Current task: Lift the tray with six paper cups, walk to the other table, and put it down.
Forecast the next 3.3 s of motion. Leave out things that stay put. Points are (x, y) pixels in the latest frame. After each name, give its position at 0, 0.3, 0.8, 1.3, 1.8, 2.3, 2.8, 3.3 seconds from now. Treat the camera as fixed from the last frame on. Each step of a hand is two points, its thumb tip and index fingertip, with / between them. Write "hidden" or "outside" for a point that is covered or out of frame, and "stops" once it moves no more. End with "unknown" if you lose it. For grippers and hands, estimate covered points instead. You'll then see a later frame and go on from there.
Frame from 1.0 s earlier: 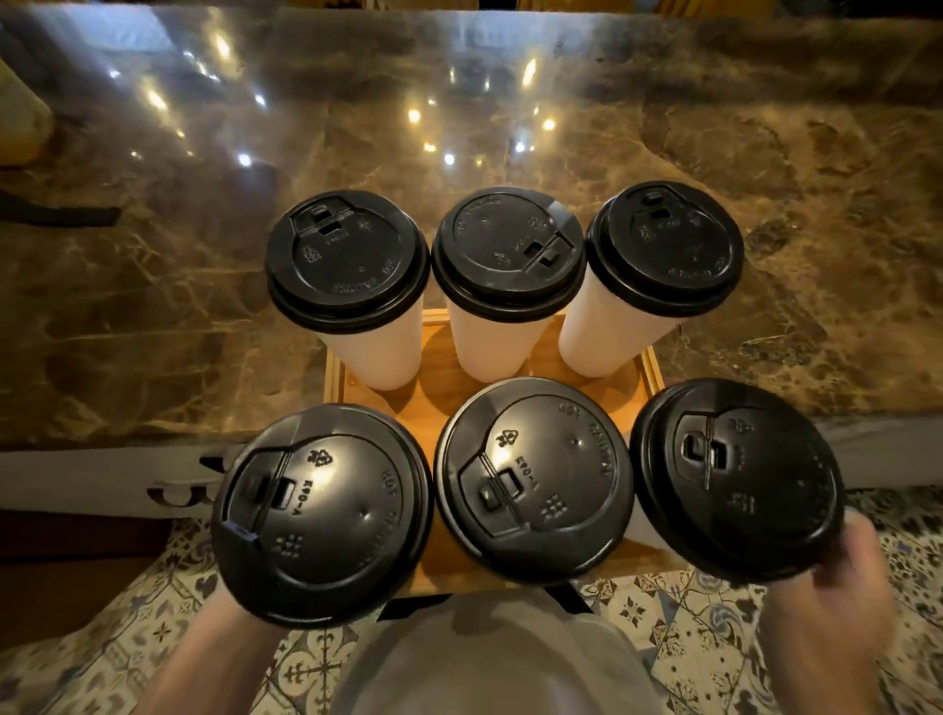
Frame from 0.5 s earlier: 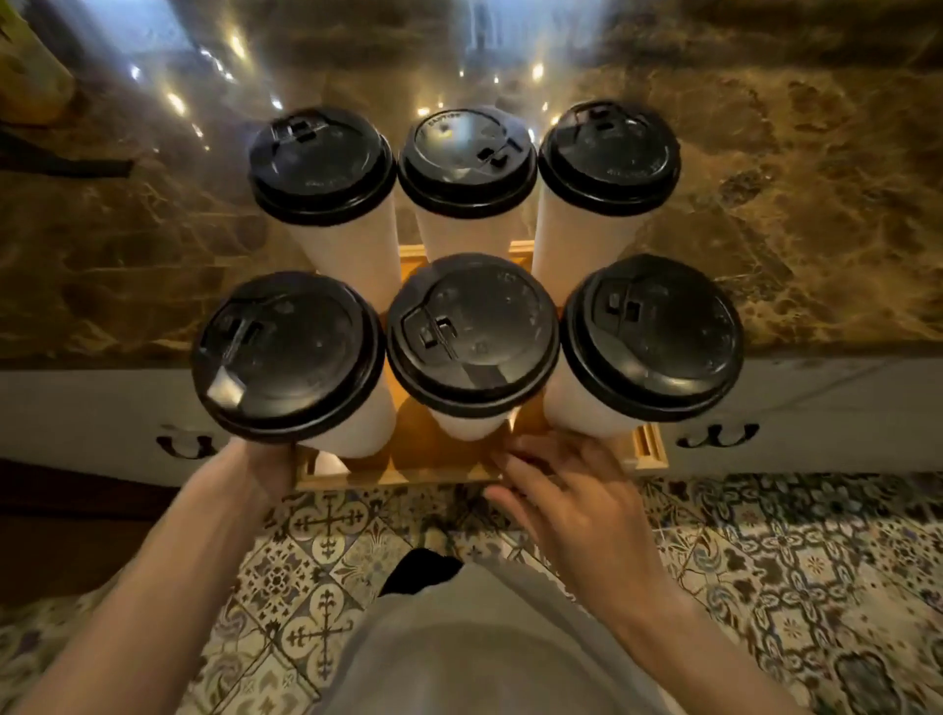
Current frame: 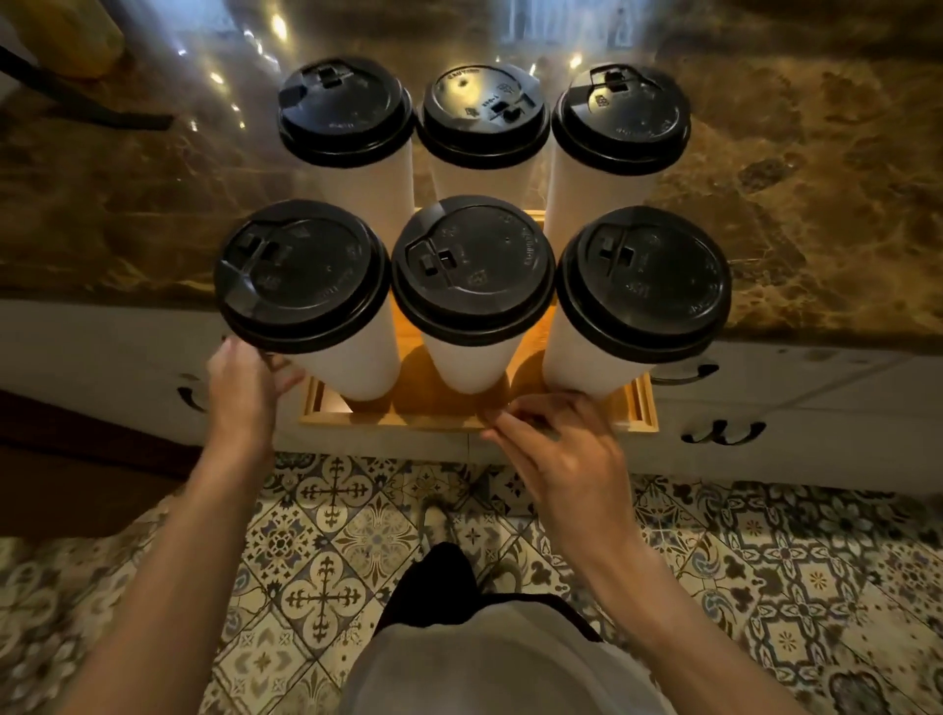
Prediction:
wooden tray with six lidded paper cups: (477, 302) (475, 303) (482, 303) (483, 239) (487, 175) (493, 133) (500, 101) (502, 94)
left hand: (232, 343)/(255, 334) (473, 455)/(471, 410) (440, 439)/(444, 404) (443, 366)/(454, 337) (457, 280)/(456, 273) (458, 209)/(459, 224) (475, 181)/(475, 195) (478, 171)/(479, 188)
right hand: (497, 428)/(500, 415) (499, 428)/(505, 413) (497, 424)/(503, 410) (497, 357)/(503, 340) (504, 276)/(507, 262) (498, 231)/(499, 219) (510, 194)/(511, 183) (520, 190)/(521, 173)

